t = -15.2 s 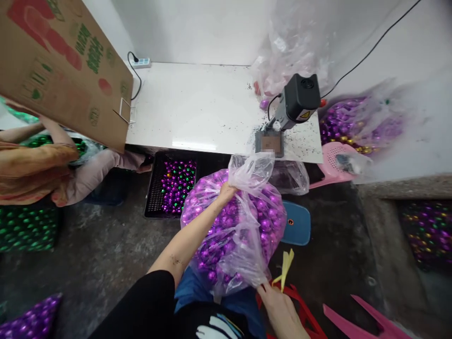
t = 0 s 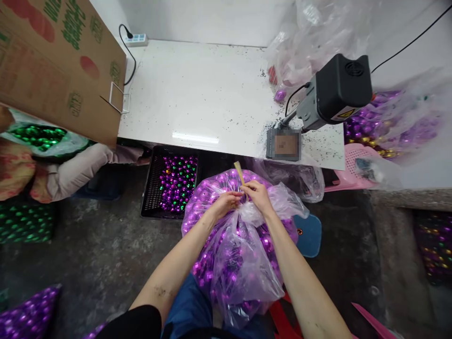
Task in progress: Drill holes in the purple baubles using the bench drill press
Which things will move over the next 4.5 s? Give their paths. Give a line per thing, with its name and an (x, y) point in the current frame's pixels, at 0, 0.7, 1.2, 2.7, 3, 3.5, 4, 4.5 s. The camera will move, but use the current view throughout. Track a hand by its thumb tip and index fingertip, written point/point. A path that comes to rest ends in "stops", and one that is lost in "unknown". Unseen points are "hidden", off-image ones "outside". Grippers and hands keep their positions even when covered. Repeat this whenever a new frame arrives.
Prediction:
yellow tie strip: (240, 177) (233, 185) (239, 196) stops
left hand: (241, 194)/(239, 196) (242, 199)/(238, 192) (243, 206)/(245, 205) (247, 207)/(245, 206) (243, 201)/(242, 206) (241, 201)/(242, 204) (239, 201)/(242, 199) (238, 205)/(242, 207)
right hand: (241, 184)/(241, 182) (239, 196)/(240, 193) (242, 195)/(241, 194) (241, 195)/(243, 191) (245, 193)/(247, 186) (242, 204)/(245, 199) stops

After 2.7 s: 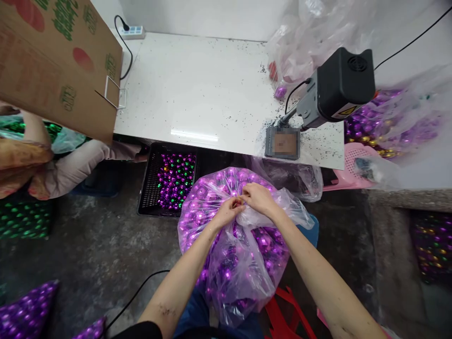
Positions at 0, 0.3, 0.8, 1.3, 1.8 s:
left hand: (245, 206)/(242, 205) (240, 200)/(240, 205) (239, 200)/(240, 203) (237, 200)/(239, 198) (236, 204)/(240, 206)

